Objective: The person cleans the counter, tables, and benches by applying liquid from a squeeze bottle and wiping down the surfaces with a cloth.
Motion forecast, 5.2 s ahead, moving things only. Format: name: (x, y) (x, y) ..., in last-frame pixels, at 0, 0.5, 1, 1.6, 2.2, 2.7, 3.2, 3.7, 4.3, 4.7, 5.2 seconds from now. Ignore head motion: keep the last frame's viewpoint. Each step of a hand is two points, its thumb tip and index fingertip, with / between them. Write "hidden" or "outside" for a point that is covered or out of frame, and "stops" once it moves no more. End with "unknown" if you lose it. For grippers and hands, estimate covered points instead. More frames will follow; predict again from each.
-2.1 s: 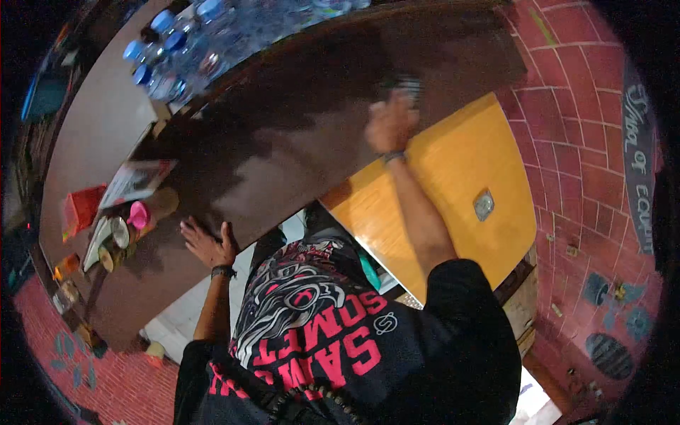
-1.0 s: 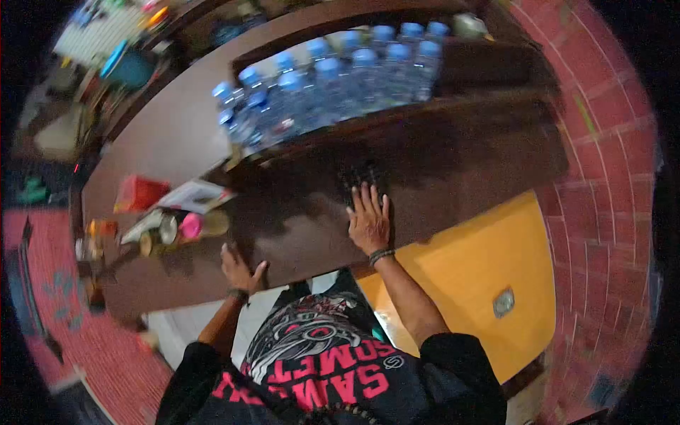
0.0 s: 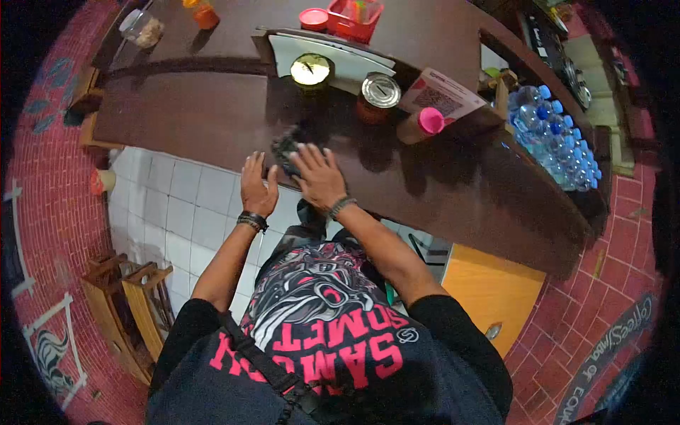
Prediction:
dark checkered cloth: (289, 150) (456, 189) (442, 172) (277, 119) (250, 86) (183, 75) (224, 74) (192, 75) (110, 82) (108, 96) (238, 95)
squeeze bottle with pink cap: (421, 125) (421, 125) (392, 147) (210, 190) (154, 190) (136, 140) (136, 106) (120, 119) (92, 142) (92, 144) (126, 119)
left hand: (277, 169)/(262, 154) (424, 157)/(397, 118) (406, 159)/(387, 128) (226, 197)/(210, 182) (164, 194)/(155, 183) (145, 147)/(138, 138) (142, 111)/(137, 96) (123, 122)/(121, 114) (95, 143)/(94, 138) (95, 145)/(94, 142) (123, 130)/(126, 115)
right hand: (300, 179)/(296, 155) (444, 205)/(454, 189) (436, 192)/(444, 174) (280, 140)/(279, 116) (243, 90)/(254, 76) (181, 87)/(178, 71) (223, 84)/(221, 71) (192, 91)/(189, 73) (109, 95)/(108, 84) (108, 109)/(107, 99) (224, 107)/(238, 93)

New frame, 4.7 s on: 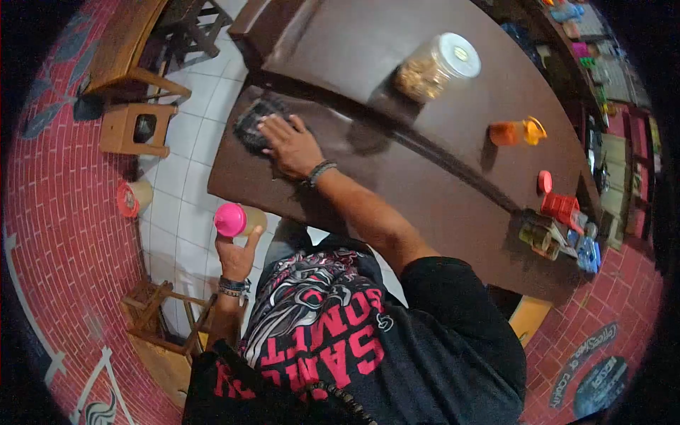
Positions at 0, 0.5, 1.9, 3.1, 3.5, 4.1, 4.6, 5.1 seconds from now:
dark checkered cloth: (260, 124) (494, 226) (247, 130) (321, 197) (415, 215) (514, 287) (506, 298) (546, 305)
squeeze bottle with pink cap: (239, 221) (403, 232) (212, 267) (254, 238) (291, 211) (432, 265) (475, 282) (518, 278)
left hand: (259, 229)/(244, 217) (403, 251)/(396, 223) (224, 269)/(210, 260) (271, 259)/(251, 210) (303, 234)/(297, 177) (428, 278)/(444, 246) (473, 292)/(486, 261) (511, 290)/(528, 263)
right hand: (265, 153)/(259, 129) (477, 229)/(491, 222) (244, 159)/(240, 135) (300, 234)/(310, 208) (371, 231)/(398, 213) (498, 287)/(511, 283) (503, 288)/(507, 299) (544, 298)/(547, 305)

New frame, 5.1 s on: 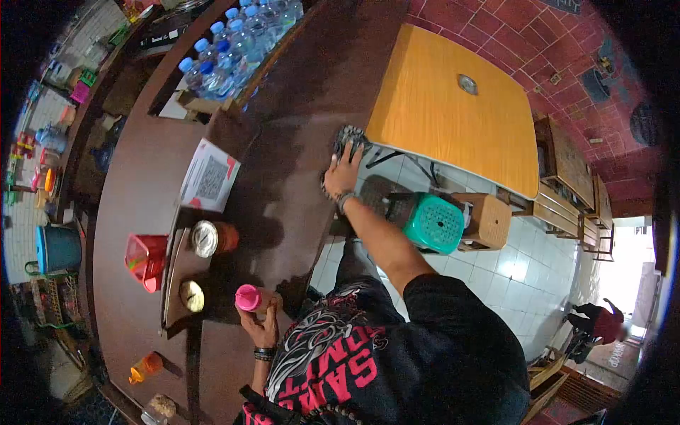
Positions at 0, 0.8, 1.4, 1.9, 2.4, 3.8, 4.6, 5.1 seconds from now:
dark checkered cloth: (350, 145) (385, 54) (384, 57) (402, 13) (395, 29) (415, 32) (452, 104) (390, 109)
squeeze bottle with pink cap: (256, 300) (285, 208) (322, 80) (281, 128) (294, 122) (286, 123) (302, 86) (322, 64)
left hand: (269, 306)/(238, 295) (305, 207)/(269, 202) (335, 84)/(306, 74) (276, 130)/(282, 126) (291, 127)/(307, 117) (295, 120)/(288, 124) (322, 92)/(307, 90) (341, 70)/(318, 67)
right hand: (335, 157)/(352, 141) (374, 57)/(391, 53) (369, 67)/(382, 55) (394, 15)/(403, 13) (385, 33)/(396, 28) (414, 39)/(415, 32) (450, 116)/(455, 109) (399, 127)/(398, 112)

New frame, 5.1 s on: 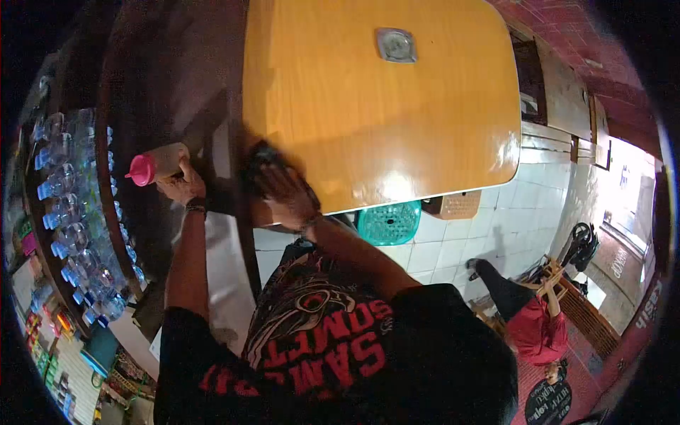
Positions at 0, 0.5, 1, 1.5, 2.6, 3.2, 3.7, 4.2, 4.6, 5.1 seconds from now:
dark checkered cloth: (267, 168) (448, 144) (361, 152) (279, 118) (401, 323) (428, 349) (446, 340) (477, 329) (533, 306) (516, 300)
squeeze bottle with pink cap: (157, 164) (156, 159) (154, 159) (160, 159) (332, 248) (445, 323) (500, 311) (535, 303) (554, 290) (574, 275)
left hand: (180, 155)/(159, 161) (183, 150)/(162, 159) (181, 151)/(161, 157) (183, 153)/(166, 161) (341, 262)/(332, 239) (436, 333)/(442, 321) (494, 319)/(499, 311) (529, 310)/(534, 303) (550, 296)/(556, 288) (570, 281)/(573, 274)
right hand: (287, 188)/(278, 170) (416, 148)/(432, 141) (351, 185)/(360, 161) (286, 151)/(282, 126) (406, 326)/(406, 318) (430, 351)/(431, 349) (446, 344)/(448, 340) (478, 332)/(480, 329) (531, 311)/(531, 308) (518, 301)/(517, 299)

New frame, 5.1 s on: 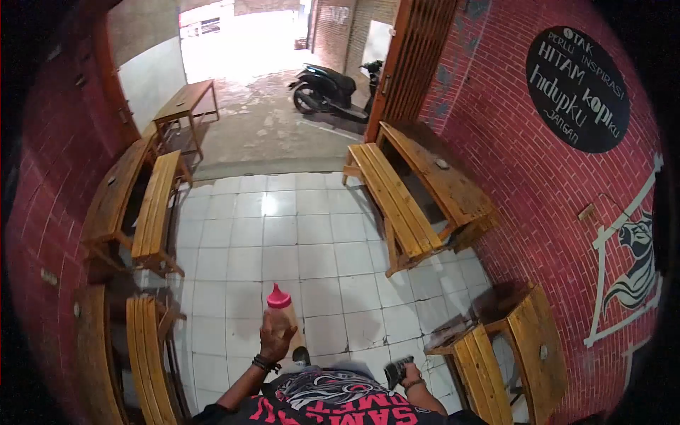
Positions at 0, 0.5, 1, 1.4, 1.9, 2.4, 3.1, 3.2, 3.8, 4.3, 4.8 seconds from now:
dark checkered cloth: (397, 372) (390, 345) (392, 141) (422, 85) (418, 87) (416, 165) (395, 159) (399, 162) (417, 189) (444, 183) (454, 190)
squeeze bottle with pink cap: (280, 309) (321, 200) (348, 143) (366, 112) (396, 105) (398, 122) (430, 138) (436, 140) (433, 152) (400, 128) (391, 128)
left hand: (298, 327)/(281, 313) (323, 226)/(312, 219) (343, 163)/(335, 157) (364, 128)/(358, 125) (393, 118)/(391, 115) (397, 129)/(392, 132) (429, 148)/(429, 153) (436, 151)/(434, 157) (428, 162)/(426, 165) (397, 138)/(395, 131) (386, 136)/(382, 131)
right hand: (401, 361)/(398, 359) (392, 335)/(388, 337) (403, 145)/(401, 137) (397, 83)/(393, 75) (427, 93)/(426, 87) (420, 165)/(422, 168) (403, 159)/(400, 164) (406, 163)/(403, 167) (423, 192)/(420, 194) (448, 184)/(447, 185) (455, 189)/(456, 193)

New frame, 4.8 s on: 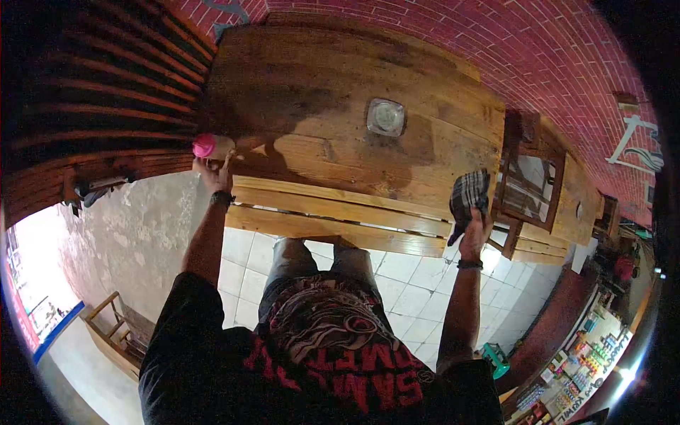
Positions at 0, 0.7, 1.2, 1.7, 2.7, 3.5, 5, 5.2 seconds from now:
dark checkered cloth: (469, 200) (480, 149) (468, 131) (293, 61) (404, 118) (415, 153) (489, 189) (484, 192)
square glass ashtray: (386, 117) (393, 116) (301, 137) (298, 141) (301, 136) (301, 135) (297, 136) (355, 125)
left hand: (222, 158)/(205, 154) (401, 134)/(384, 95) (316, 153)/(291, 121) (316, 157)/(287, 128) (316, 149)/(289, 119) (319, 151)/(289, 120) (312, 148)/(287, 119) (362, 141)/(350, 107)
right hand: (474, 211)/(474, 202) (466, 152)/(482, 144) (449, 125)/(469, 121) (293, 78)/(290, 61) (383, 133)/(402, 117) (393, 170)/(409, 157) (476, 184)/(492, 185) (470, 189)/(488, 191)

